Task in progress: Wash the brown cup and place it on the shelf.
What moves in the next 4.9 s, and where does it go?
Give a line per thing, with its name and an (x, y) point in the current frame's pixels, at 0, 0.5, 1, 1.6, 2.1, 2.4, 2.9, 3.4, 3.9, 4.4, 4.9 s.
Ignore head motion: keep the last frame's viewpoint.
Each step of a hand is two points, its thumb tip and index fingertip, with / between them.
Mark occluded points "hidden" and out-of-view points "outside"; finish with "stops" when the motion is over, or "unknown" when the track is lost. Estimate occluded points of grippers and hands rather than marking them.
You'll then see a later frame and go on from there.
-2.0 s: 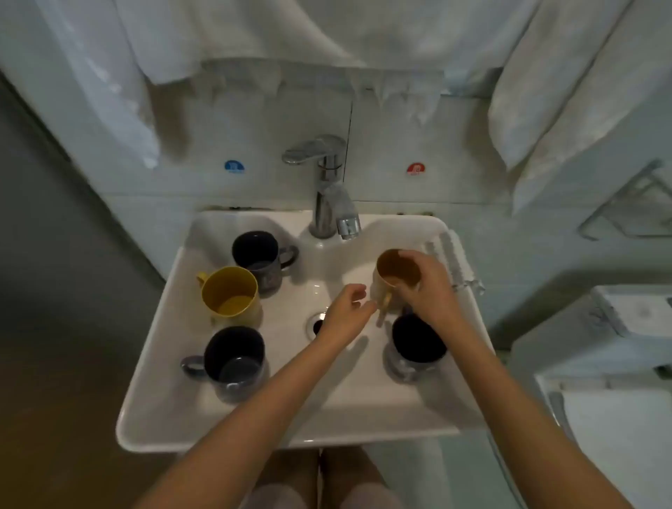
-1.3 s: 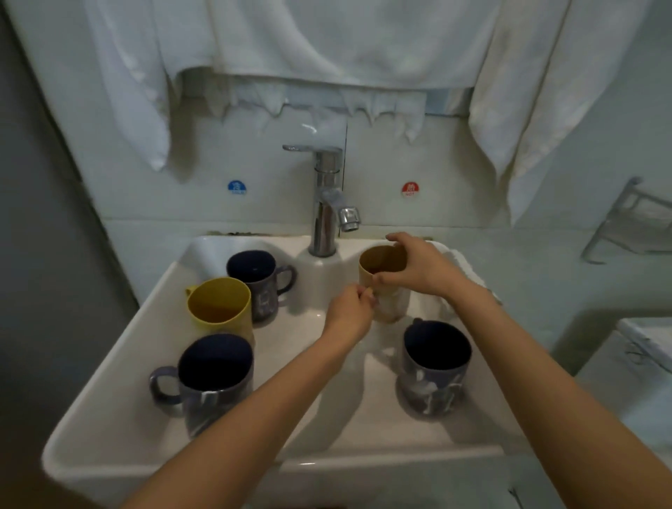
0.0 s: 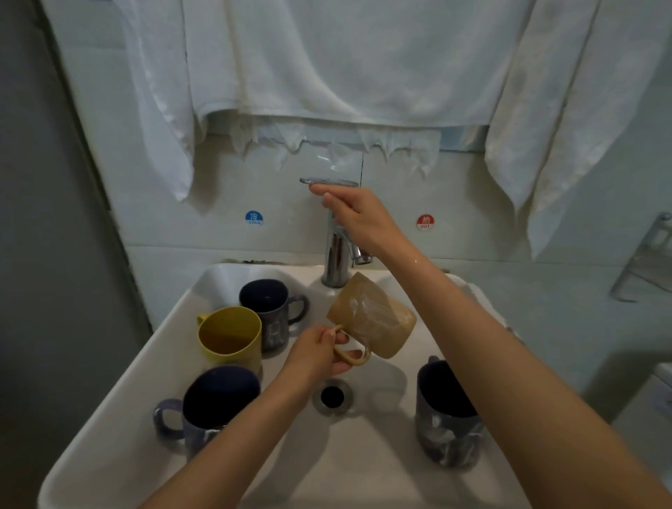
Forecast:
light brown cup: (372, 316) (375, 322) (367, 337) (385, 343) (367, 328) (376, 327) (379, 325) (362, 325) stops
dark gray mug with white smears: (448, 418) (448, 418) (448, 418) (448, 418) (448, 418) (448, 418) (475, 441) (462, 443) stops
left hand: (331, 328)/(345, 339) (333, 330)/(349, 343) (350, 301)/(349, 320) (364, 312)/(383, 302) (351, 316)/(355, 310) (359, 314)/(360, 309) (359, 319)/(361, 308) (365, 326)/(367, 316) (362, 327)/(365, 316) (358, 320)/(358, 309) (362, 327)/(365, 317)
right hand: (323, 194)/(313, 184) (351, 202)/(332, 206) (384, 306)/(371, 308) (394, 297)/(389, 312) (385, 305)/(374, 292) (417, 329)/(407, 312) (446, 384)/(431, 390) (395, 338)/(362, 293) (392, 344)/(353, 298) (374, 335)/(360, 290) (379, 333)/(358, 300)

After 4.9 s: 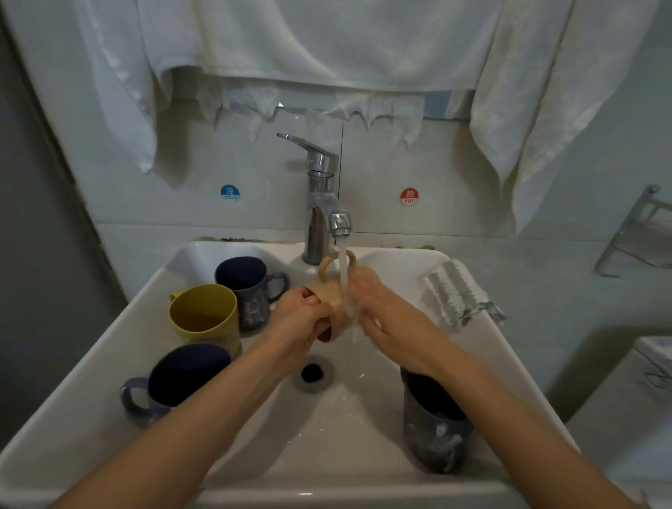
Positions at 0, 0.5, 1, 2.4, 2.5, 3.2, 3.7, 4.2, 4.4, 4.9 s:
light brown cup: (338, 302) (341, 300) (346, 292) (343, 289) (345, 290) (343, 290) stops
left hand: (340, 303)/(343, 292) (337, 307)/(344, 293) (346, 314)/(345, 282) (359, 307)/(352, 272) (358, 307)/(344, 268) (357, 309)/(348, 270) (358, 312)/(353, 275) (356, 310)/(356, 278) (364, 303)/(360, 278) (359, 313)/(353, 278)
right hand: (357, 309)/(336, 276) (355, 318)/(330, 276) (331, 289)/(370, 245) (363, 260)/(359, 243) (371, 256)/(360, 242) (368, 275)/(357, 244) (367, 277)/(353, 252) (351, 282)/(351, 251) (342, 293)/(354, 252) (354, 288)/(358, 251)

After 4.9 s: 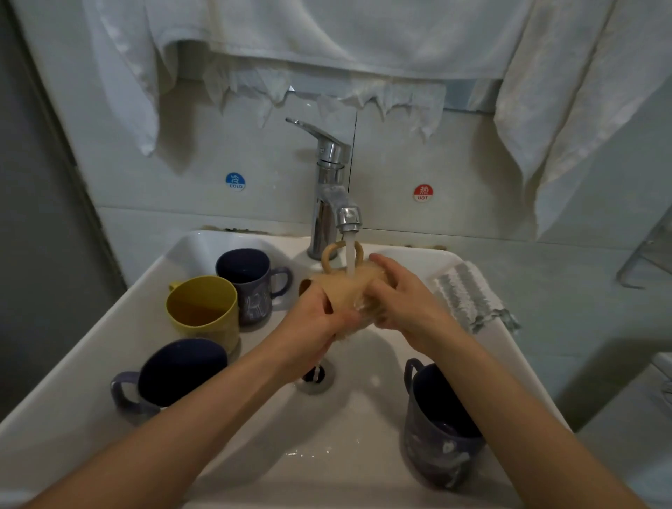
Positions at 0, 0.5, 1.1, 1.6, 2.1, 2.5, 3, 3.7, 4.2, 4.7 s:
light brown cup: (346, 294) (347, 295) (347, 299) (346, 297) (347, 300) (346, 299) (361, 302) (352, 293) (346, 293) (344, 292)
left hand: (365, 316)/(360, 278) (363, 315)/(356, 281) (339, 279)/(338, 271) (344, 280)/(349, 268) (348, 283)/(359, 272) (346, 282)/(354, 271) (371, 323)/(368, 282) (370, 316)/(373, 285) (366, 314)/(366, 284) (363, 315)/(362, 282)
right hand: (361, 288)/(366, 250) (349, 296)/(366, 251) (345, 300)/(365, 249) (347, 305)/(361, 250) (359, 288)/(364, 249) (364, 283)/(364, 249) (377, 267)/(373, 267) (370, 275)/(371, 251) (356, 286)/(368, 254) (356, 283)/(364, 254)

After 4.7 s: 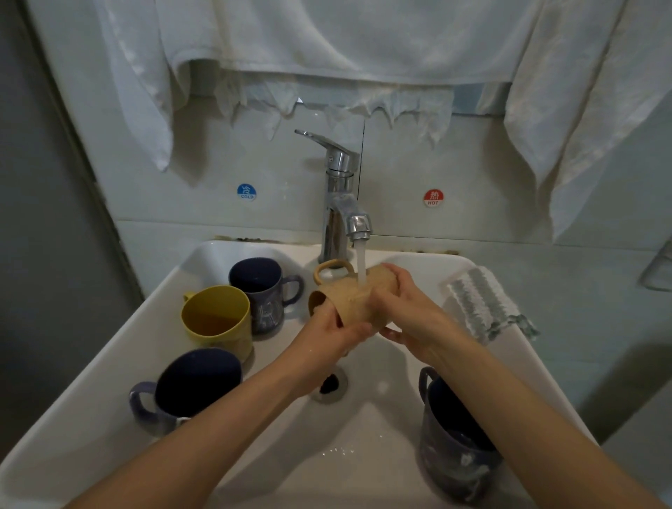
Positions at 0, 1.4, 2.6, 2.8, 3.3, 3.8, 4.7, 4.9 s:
left hand: (375, 322)/(373, 289) (377, 329)/(373, 288) (373, 319)/(366, 280) (375, 317)/(366, 277) (380, 316)/(370, 276) (377, 314)/(371, 274) (381, 316)/(376, 280) (380, 318)/(380, 288)
right hand: (367, 290)/(375, 260) (389, 281)/(383, 265) (382, 289)/(380, 263) (382, 288)/(379, 261) (384, 282)/(378, 259) (367, 291)/(378, 256) (371, 287)/(381, 254) (365, 298)/(378, 258)

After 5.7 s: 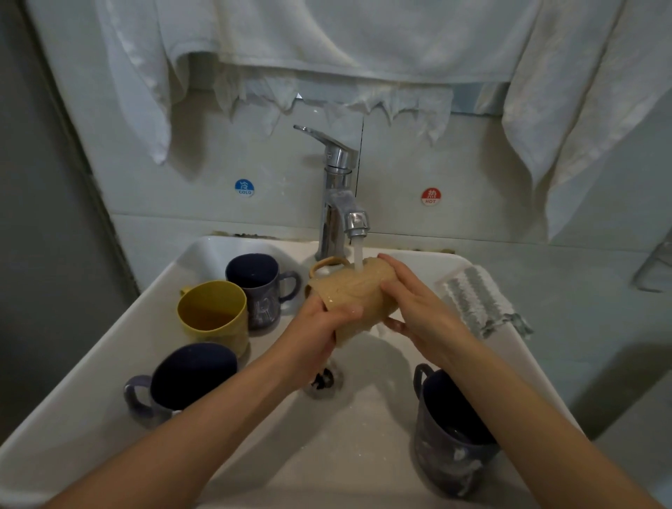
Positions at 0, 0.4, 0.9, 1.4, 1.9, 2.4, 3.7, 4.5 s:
left hand: (373, 311)/(362, 270) (362, 307)/(356, 267) (365, 312)/(362, 273) (364, 313)/(358, 276) (370, 315)/(361, 271) (373, 335)/(369, 280) (368, 328)/(375, 294) (365, 319)/(371, 285)
right hand: (377, 275)/(376, 249) (384, 269)/(379, 251) (394, 275)/(383, 245) (358, 266)/(359, 249) (379, 267)/(372, 259) (384, 278)/(378, 280) (355, 322)/(348, 265) (353, 315)/(341, 261)

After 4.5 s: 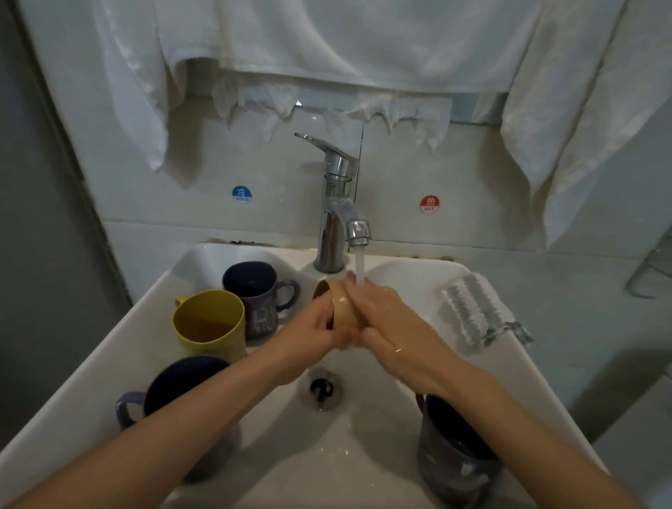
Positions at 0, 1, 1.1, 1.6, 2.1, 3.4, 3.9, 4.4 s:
light brown cup: (346, 306) (367, 307) (356, 320) (368, 310) (351, 315) (360, 306) (351, 305) (345, 320)
left hand: (367, 330)/(372, 295) (358, 333)/(363, 306) (364, 334)/(367, 304) (365, 330)/(372, 307) (358, 324)/(361, 293) (354, 342)/(362, 314) (365, 332)/(354, 292) (360, 342)/(355, 304)
right hand: (356, 326)/(342, 271) (332, 369)/(324, 287) (355, 352)/(353, 275) (337, 364)/(323, 293) (382, 327)/(365, 270) (341, 365)/(318, 289) (375, 330)/(378, 260) (369, 353)/(356, 272)

